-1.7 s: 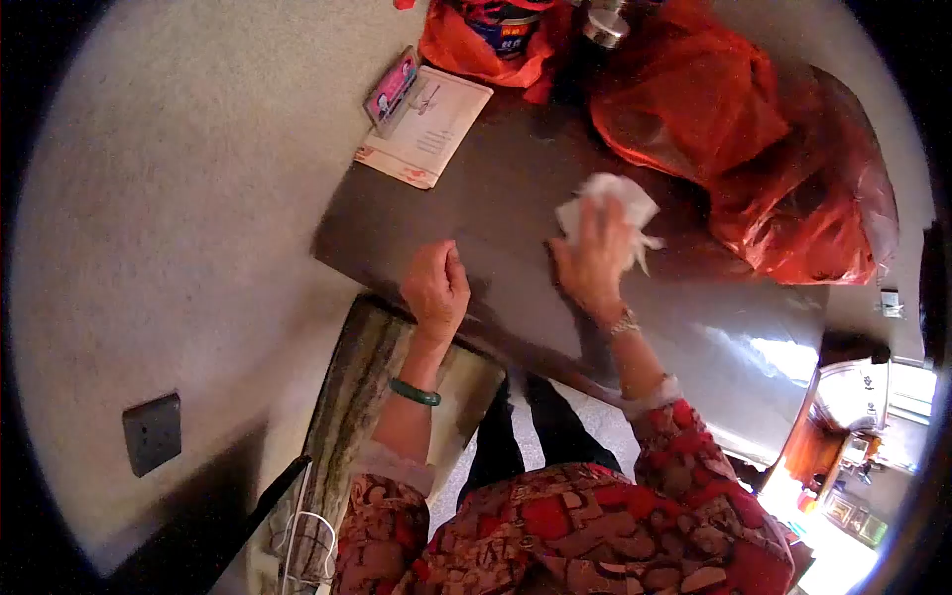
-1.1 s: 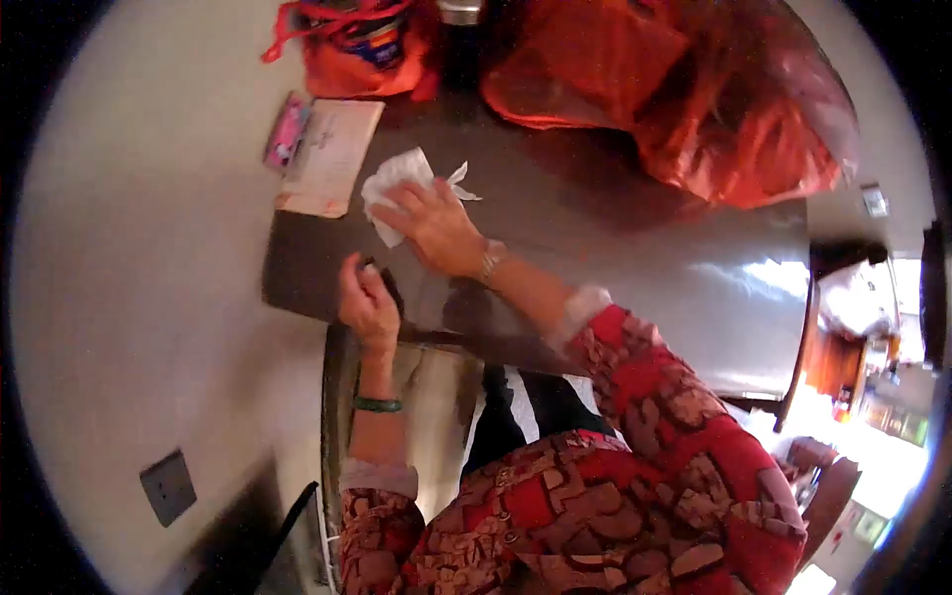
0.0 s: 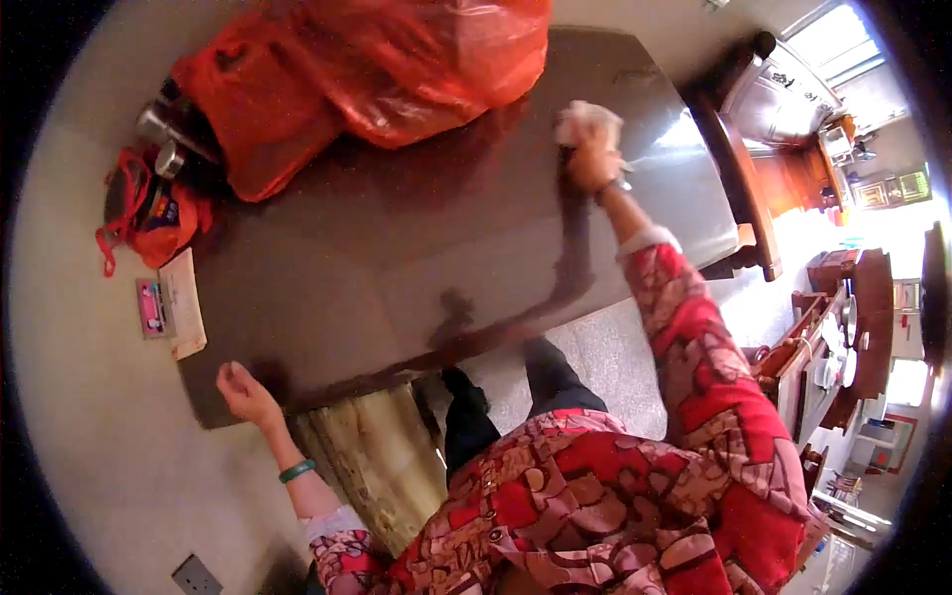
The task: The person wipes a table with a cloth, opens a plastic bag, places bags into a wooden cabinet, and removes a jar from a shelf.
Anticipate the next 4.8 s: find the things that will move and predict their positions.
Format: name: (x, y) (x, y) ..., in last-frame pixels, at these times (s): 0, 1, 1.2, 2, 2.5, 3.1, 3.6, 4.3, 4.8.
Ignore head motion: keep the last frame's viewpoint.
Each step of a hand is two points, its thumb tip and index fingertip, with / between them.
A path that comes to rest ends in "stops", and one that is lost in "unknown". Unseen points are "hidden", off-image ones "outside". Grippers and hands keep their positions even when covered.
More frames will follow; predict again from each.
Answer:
white cloth: (591, 128) (577, 140) (634, 69) (684, 98) (683, 257) (726, 208) (713, 134) (702, 188) (684, 166)
left hand: (237, 363)/(229, 363) (521, 156)/(513, 154) (524, 157)/(509, 154) (524, 159)/(506, 151) (522, 155)/(495, 149) (526, 155)/(501, 148) (544, 154)/(515, 145) (531, 156)/(503, 149) (542, 155)/(512, 147)
right hand: (577, 152)/(577, 121) (586, 175)/(570, 148) (627, 84)/(624, 63) (679, 121)/(674, 91) (688, 294)/(679, 269) (721, 231)/(722, 202) (712, 154)/(707, 127) (697, 193)/(711, 170) (684, 174)/(681, 155)

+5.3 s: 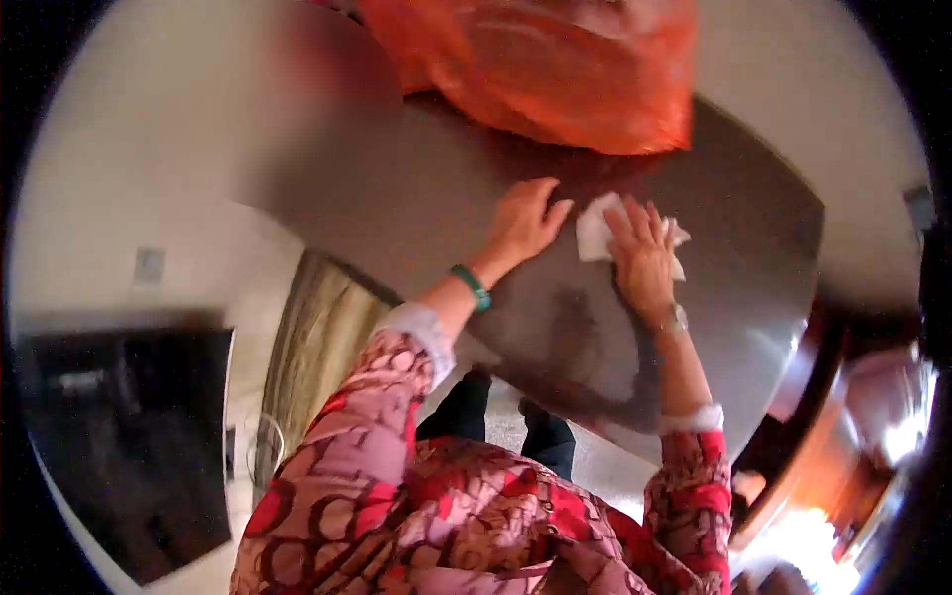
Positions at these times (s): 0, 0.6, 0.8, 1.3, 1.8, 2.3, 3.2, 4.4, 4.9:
white cloth: (622, 231) (543, 232) (343, 182) (258, 211) (310, 276) (350, 376) (305, 495) (293, 557) (284, 548)
left hand: (568, 204)/(553, 182) (431, 222)/(429, 202) (318, 282)/(316, 270) (318, 343)/(319, 341) (334, 419)/(336, 419) (319, 517)/(321, 513) (388, 591)/(392, 589) outside outside
right hand: (623, 240)/(619, 210) (530, 250)/(552, 223) (339, 198)/(330, 173) (264, 215)/(247, 208) (323, 273)/(303, 270) (342, 372)/(332, 357) (303, 501)/(305, 495) (292, 561)/(293, 556) (281, 550)/(279, 544)

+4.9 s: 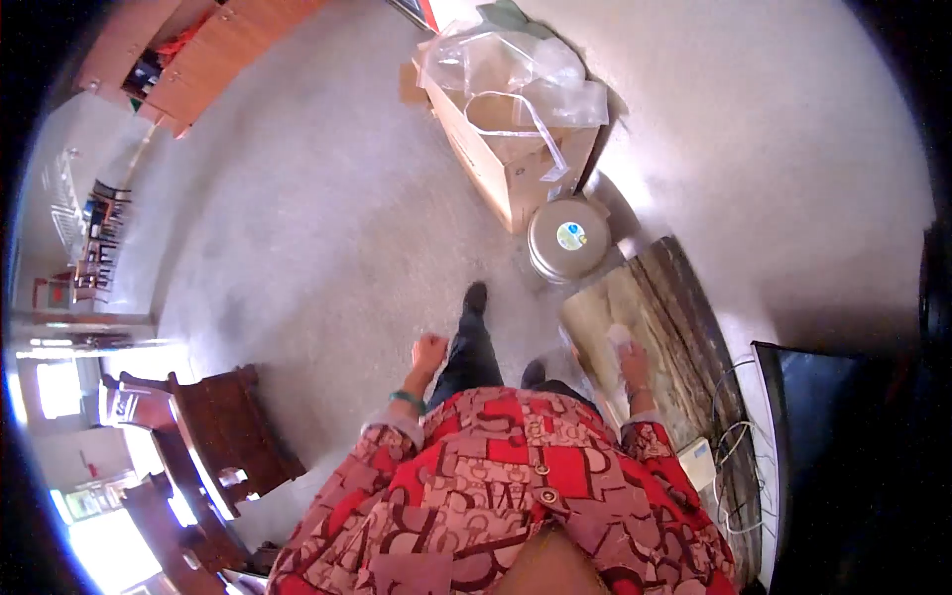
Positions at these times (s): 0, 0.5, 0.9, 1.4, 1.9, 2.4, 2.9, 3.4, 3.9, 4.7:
white cloth: (622, 344) (642, 336) stops
large clear zip bag: (491, 71) (491, 71) (491, 71) (483, 64) (486, 64) (462, 95) (455, 78) (465, 88) (462, 79) (503, 28)
white strap: (515, 119) (515, 119) (509, 111) (467, 106) (441, 87) (376, 85) (373, 66) (397, 66) (403, 40) outside
small clear zip bag with plastic inside: (577, 104) (577, 104) (577, 104) (577, 104) (577, 104) (577, 104) (577, 104) (581, 129) (567, 112) (588, 125)
left hand: (445, 339)/(443, 347) (451, 127)/(446, 125) (473, 109)/(467, 107) (433, 85)/(422, 83) (425, 76)/(419, 80) (376, 75)/(374, 79) (358, 50)/(358, 54) (375, 46)/(376, 51) (381, 28)/(382, 31) outside
right hand: (626, 348)/(635, 341) (591, 307)/(590, 310) (573, 304)/(570, 310) (577, 167)/(571, 174) (518, 74)/(515, 78) (533, 136)/(532, 144) (519, 100)/(521, 105) (587, 140)/(592, 146) (589, 125)/(594, 124) (607, 161)/(609, 165)

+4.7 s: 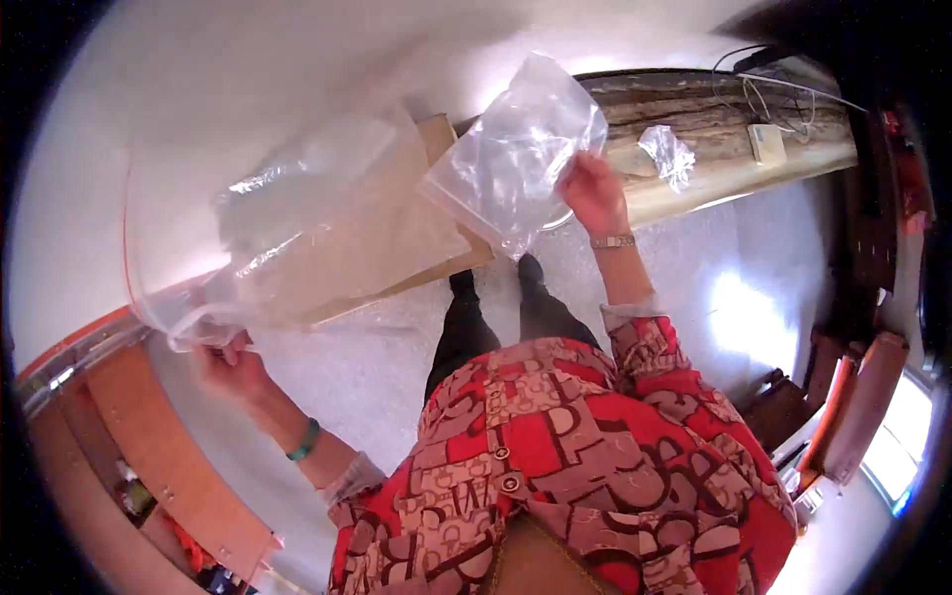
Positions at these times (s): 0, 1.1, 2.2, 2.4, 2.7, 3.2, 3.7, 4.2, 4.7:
large clear zip bag: (290, 223) (313, 231) (348, 250) stops
white strap: (205, 327) (305, 295) (357, 234) stops
small clear zip bag with plastic inside: (518, 155) (437, 190) (495, 194) (486, 193) (508, 209) (523, 215) (525, 209) (534, 214) (508, 243)
left hand: (189, 331)/(197, 299) (288, 286)/(251, 283) (441, 227)/(445, 205) (431, 199)/(437, 198) (458, 204)/(461, 196) (502, 216)/(499, 195) (502, 210)/(496, 185) (472, 184)/(477, 185) (518, 238)/(508, 241)
right hand: (581, 156)/(589, 156) (506, 204)/(506, 194) (561, 231)/(561, 220) (633, 235)/(594, 210) (566, 250)/(561, 224) (572, 236)/(558, 221) (560, 256)/(572, 213) (581, 255)/(587, 232) (525, 270)/(527, 260)

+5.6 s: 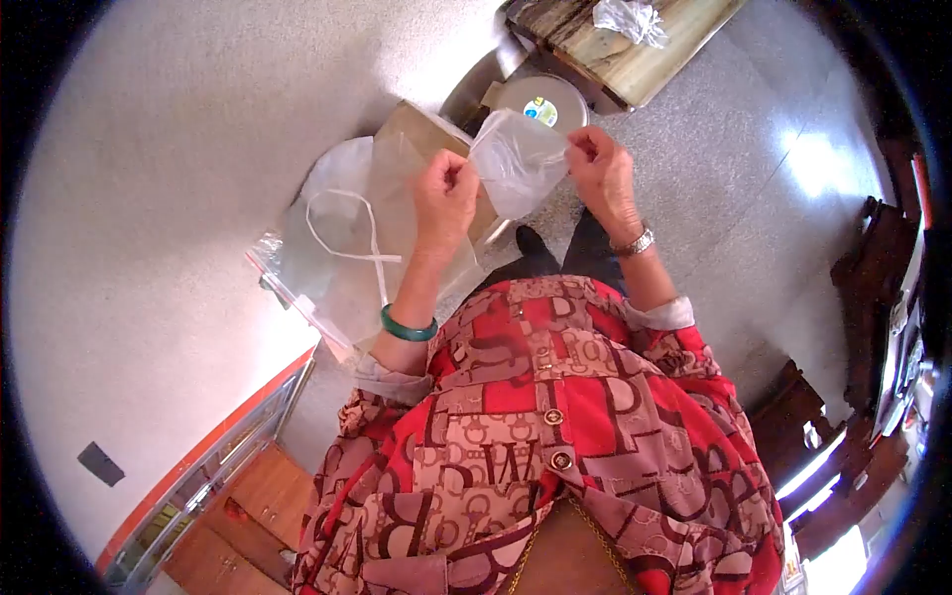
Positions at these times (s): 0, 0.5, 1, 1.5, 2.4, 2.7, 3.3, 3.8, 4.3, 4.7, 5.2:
small clear zip bag with plastic inside: (518, 161) (508, 156) (526, 161) (562, 173) (566, 175) (567, 176) (568, 182) (564, 184) (571, 175) (586, 164) (587, 163)
left hand: (469, 165)/(469, 175) (497, 171)/(491, 177) (580, 201)/(575, 197) (526, 132)/(503, 119) (490, 147)/(512, 148) (487, 141)/(509, 135) (483, 130)/(506, 133) (491, 128)/(507, 133) (471, 132)/(503, 139) (545, 152)/(541, 136) (526, 147)/(529, 136)
right hand: (572, 147)/(572, 140) (528, 160)/(517, 152) (544, 206)/(535, 183) (565, 170)/(563, 132) (552, 161)/(541, 141) (559, 158)/(538, 150) (581, 176)/(556, 135) (569, 214)/(564, 151) (604, 189)/(600, 157) (620, 177)/(617, 142) (612, 162)/(614, 147)

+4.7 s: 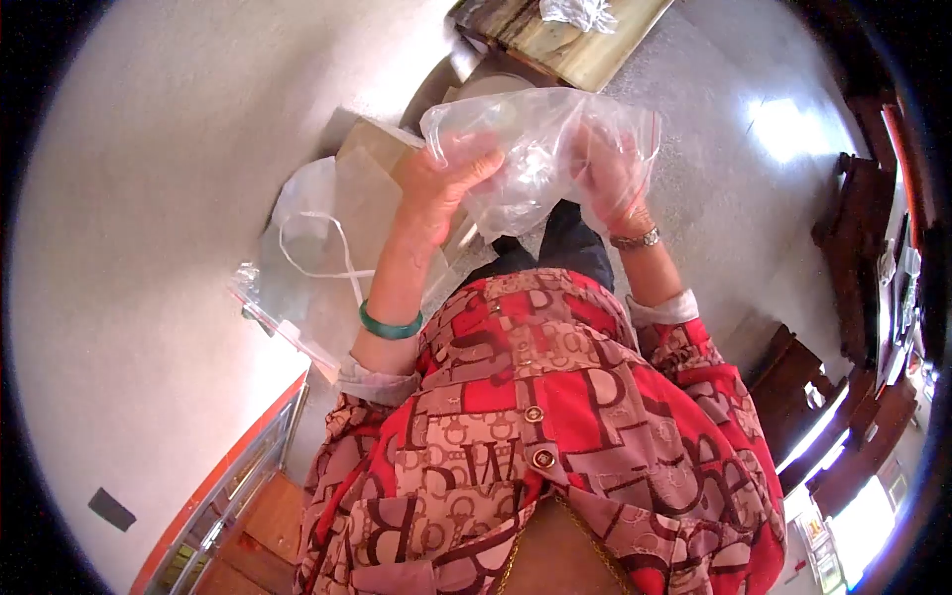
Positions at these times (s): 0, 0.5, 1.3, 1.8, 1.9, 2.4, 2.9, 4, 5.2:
small clear zip bag with plastic inside: (535, 155) (536, 153) (521, 188) (509, 183) (511, 181) (520, 174) (552, 180) (553, 156) (566, 139)
left hand: (490, 148)/(487, 133) (474, 146)/(477, 135) (455, 155)/(467, 140) (452, 155)/(456, 161) (455, 156)/(457, 162) (467, 131)/(470, 141) (520, 141)/(520, 135) (495, 106)/(513, 114) (505, 95)/(519, 100)
right hand: (573, 163)/(567, 129) (561, 149)/(562, 134) (516, 170)/(512, 156) (529, 152)/(525, 136) (533, 152)/(526, 146) (551, 140)/(544, 116) (580, 149)/(567, 128) (698, 51)/(686, 62) (641, 81)/(642, 72)

